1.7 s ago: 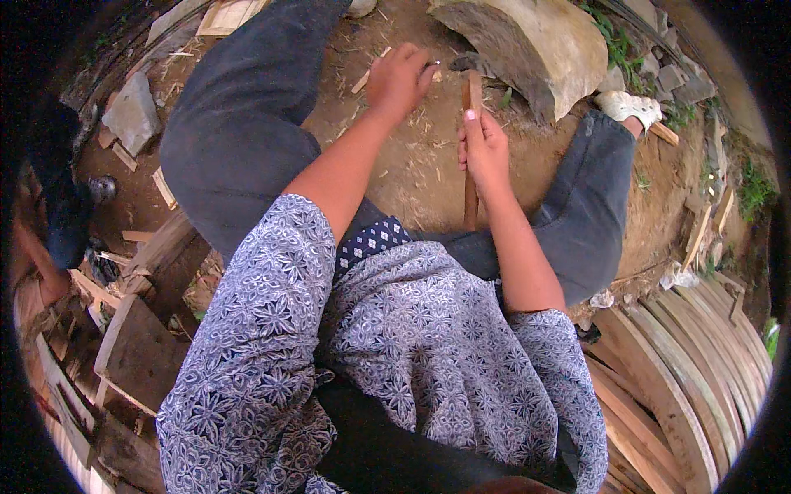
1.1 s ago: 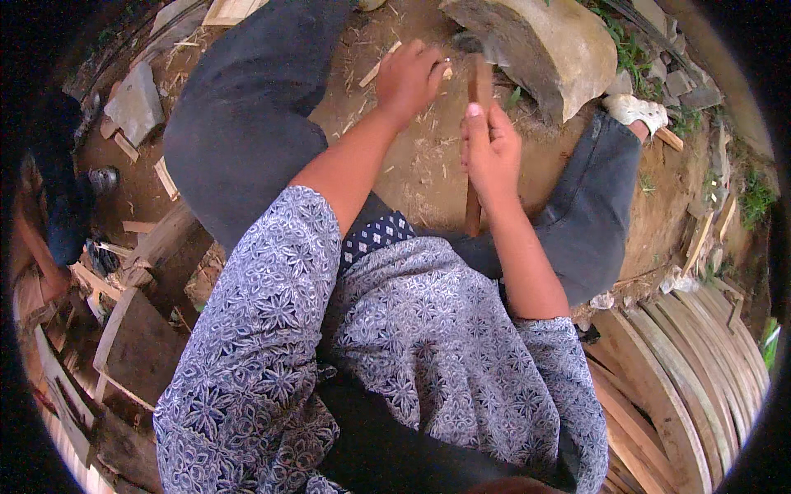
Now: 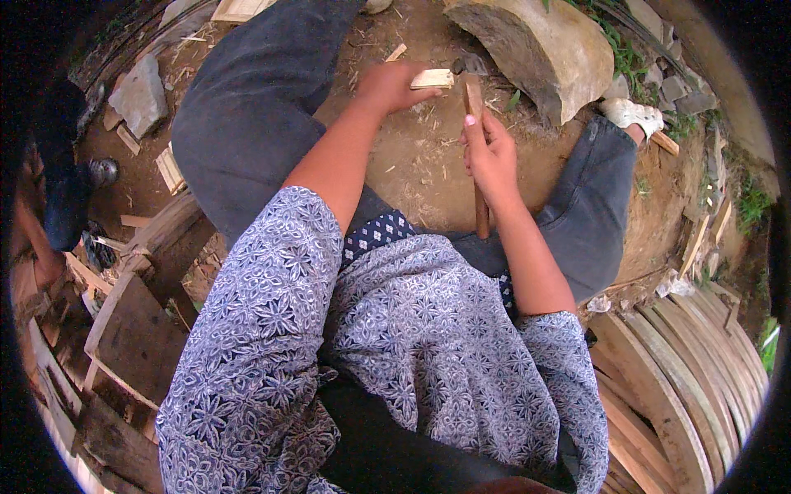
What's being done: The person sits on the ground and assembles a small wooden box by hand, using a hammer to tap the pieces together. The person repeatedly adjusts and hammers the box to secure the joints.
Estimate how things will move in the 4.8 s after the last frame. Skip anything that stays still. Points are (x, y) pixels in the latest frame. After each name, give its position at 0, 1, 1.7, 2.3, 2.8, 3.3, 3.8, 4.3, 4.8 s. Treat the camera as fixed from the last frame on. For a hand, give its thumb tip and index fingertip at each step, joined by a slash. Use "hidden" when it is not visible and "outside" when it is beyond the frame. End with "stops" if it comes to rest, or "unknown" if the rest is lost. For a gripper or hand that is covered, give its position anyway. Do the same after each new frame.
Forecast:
claw hammer with wooden handle: (475, 114) (485, 108) (474, 102) (429, 125) (455, 122) (432, 118) (418, 132) (420, 128) (496, 111)
left hand: (438, 92)/(424, 71) (435, 89)/(420, 73) (435, 91)/(422, 73) (420, 88)/(428, 72) (412, 88)/(415, 76) (423, 96)/(419, 80) (426, 92)/(425, 75) (422, 89)/(423, 73) (435, 88)/(424, 71)
right hand: (470, 116)/(466, 109) (473, 122)/(483, 103) (462, 118)/(479, 85) (431, 145)/(443, 112) (445, 140)/(459, 109) (427, 141)/(440, 106) (419, 152)/(427, 115) (422, 148)/(432, 113) (493, 118)/(492, 100)

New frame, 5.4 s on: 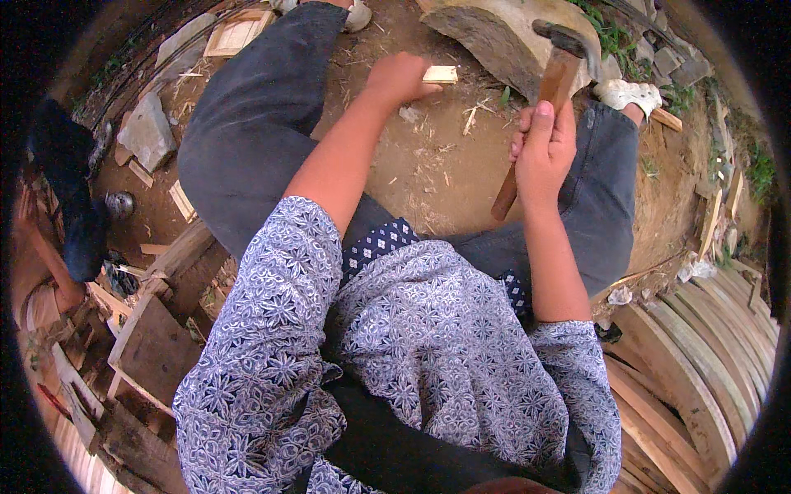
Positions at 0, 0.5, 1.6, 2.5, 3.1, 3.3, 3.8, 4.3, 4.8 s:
claw hammer with wooden handle: (548, 101) (526, 110) (562, 110) (489, 117) (485, 112) (478, 121) (533, 111) (568, 123) (560, 123)
small wooden box: (438, 75) (438, 77) (436, 78) (432, 83) (427, 83) (428, 84) (464, 61) (493, 97) (480, 90)
left hand: (436, 91)/(424, 74) (437, 92)/(422, 76) (435, 94)/(420, 79) (426, 95)/(415, 82) (419, 99)/(411, 80) (424, 97)/(415, 81) (439, 80)/(454, 63) (448, 104)/(485, 76) (443, 89)/(443, 81)
right hand: (537, 104)/(529, 95) (510, 113)/(517, 97) (537, 112)/(528, 95) (489, 109)/(489, 99) (477, 117)/(482, 99) (470, 122)/(478, 106) (539, 99)/(519, 97) (550, 107)/(551, 100) (563, 106)/(546, 102)

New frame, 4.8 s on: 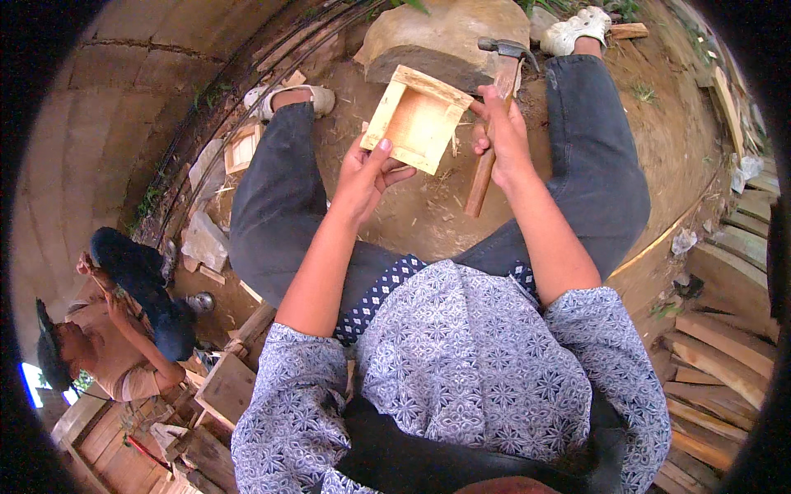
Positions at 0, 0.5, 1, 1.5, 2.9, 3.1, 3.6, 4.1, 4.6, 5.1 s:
claw hammer with wooden handle: (499, 105) (499, 105) (486, 113) (457, 163) (459, 157) (483, 111) (486, 63) (494, 60) (508, 55) (504, 87)
small wooden box: (417, 120) (415, 117) (411, 123) (378, 138) (423, 42) (422, 41) (419, 40) (421, 38) (425, 36) (417, 103)
left hand: (386, 137)/(390, 128) (386, 140)/(387, 127) (388, 139)/(382, 130) (369, 151)/(348, 145) (435, 69)/(396, 29) (435, 68)/(395, 30) (435, 70)/(396, 29) (435, 68)/(396, 23) (434, 70)/(396, 28) (377, 99)/(416, 101)
right hand: (485, 89)/(482, 94) (474, 97)/(480, 93) (459, 111)/(469, 105) (446, 166)/(454, 167) (452, 154)/(455, 165) (480, 112)/(476, 123) (471, 56)/(482, 54) (484, 50)/(496, 55) (493, 49)/(500, 53) (495, 74)/(492, 67)

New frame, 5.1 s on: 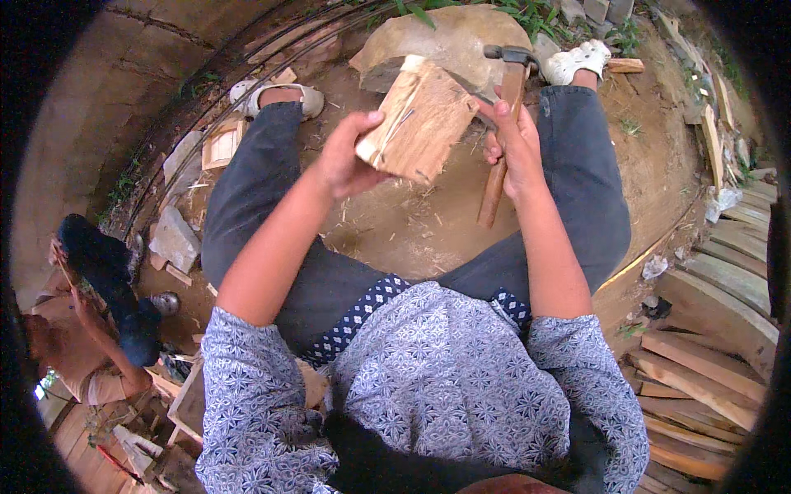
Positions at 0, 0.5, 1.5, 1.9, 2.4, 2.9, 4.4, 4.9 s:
claw hammer with wooden handle: (507, 114) (497, 120) (484, 122) (486, 124) (486, 136) (491, 137) (497, 143) (487, 201)
small wooden box: (418, 120) (423, 155) (398, 136) (404, 142) (414, 139) (419, 141) (449, 114) (466, 111)
left hand: (381, 111)/(416, 117) (403, 139)/(400, 117) (408, 181)/(422, 169) (410, 188)/(419, 182) (415, 197)/(419, 131) (387, 141)/(393, 118) (417, 187)/(410, 109) (425, 205)/(426, 131)
right hand: (502, 101)/(495, 91) (465, 124)/(477, 100) (476, 113)/(468, 103) (464, 122)/(466, 104) (467, 124)/(466, 105) (477, 116)/(471, 108) (495, 113)/(477, 116) (489, 114)/(466, 114)

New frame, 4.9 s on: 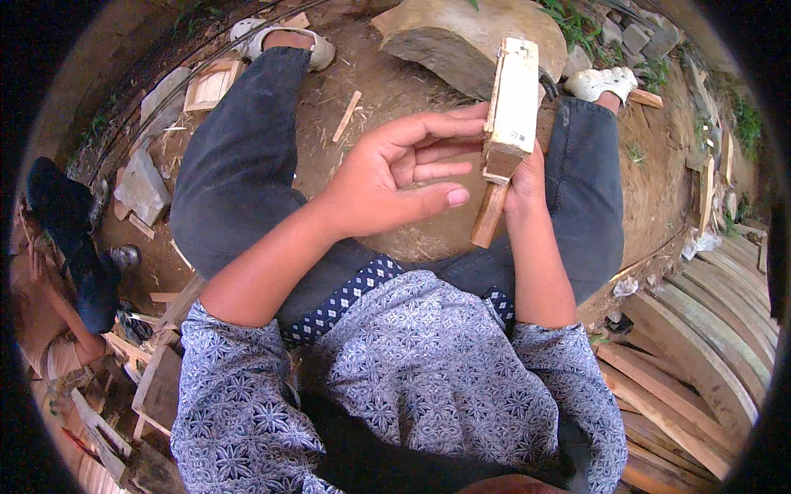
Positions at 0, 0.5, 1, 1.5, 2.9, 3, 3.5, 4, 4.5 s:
claw hammer with wooden handle: (497, 198) (479, 165) (494, 139) (481, 138) (462, 139) (465, 139) (491, 133) (507, 137) (491, 140)
small wooden box: (512, 106) (470, 104) (412, 132) (352, 78) (368, 90) stops
wooden box with slatted bottom: (213, 85) (213, 85) (213, 85) (213, 85) (204, 64) (199, 56) (393, 73) (432, 107) (432, 117)
left hand: (460, 200)/(478, 118) (450, 154)/(423, 108) (416, 110)/(399, 90) (315, 74)/(323, 77) (209, 74)/(189, 70) (191, 54)/(171, 58) (318, 70)/(343, 62) (393, 118)/(394, 127) (300, 45)/(304, 42)
right hand: (522, 112)/(493, 104) (484, 114)/(474, 114) (493, 112)/(487, 108) (470, 114)/(464, 113) (457, 119)/(453, 126) (460, 117)/(455, 122) (494, 115)/(473, 108) (487, 120)/(492, 123) (463, 130)/(475, 129)

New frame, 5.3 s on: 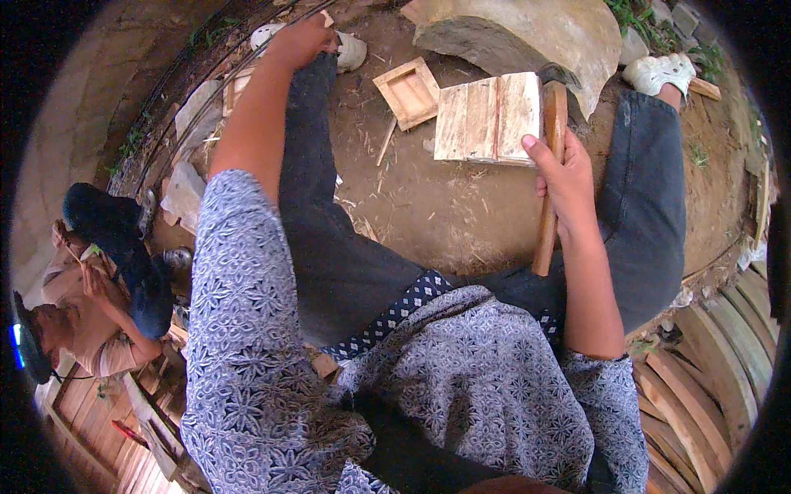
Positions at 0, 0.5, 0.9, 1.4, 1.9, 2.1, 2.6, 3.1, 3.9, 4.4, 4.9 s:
claw hammer with wooden handle: (552, 151) (559, 150) (521, 164) (528, 158) (545, 159) (541, 161) (552, 159) (557, 163) (554, 162) (526, 254) (523, 263)
wooden box with slatted bottom: (488, 120) (496, 119) (471, 150) (450, 144) (463, 155) (465, 156) (469, 146) (471, 154) (477, 157) (509, 156) (538, 156)
left hand: (324, 45)/(327, 40) (396, 84)/(396, 65) (466, 190)/(467, 135) (403, 133)/(415, 107) (440, 126)/(395, 74) (431, 119)/(407, 93) (356, 81)/(390, 76) (406, 99)/(435, 107) (392, 97)/(425, 105) (454, 151)/(475, 120) (452, 141)/(465, 119)
right hand: (524, 138)/(533, 133) (533, 132)/(541, 131) (498, 142)/(504, 154) (517, 125)/(509, 131) (515, 143)/(523, 132) (510, 144)/(518, 134) (529, 140)/(531, 130) (552, 130)/(536, 135) (546, 132)/(533, 133) (533, 135)/(506, 136) (522, 120)/(493, 111)

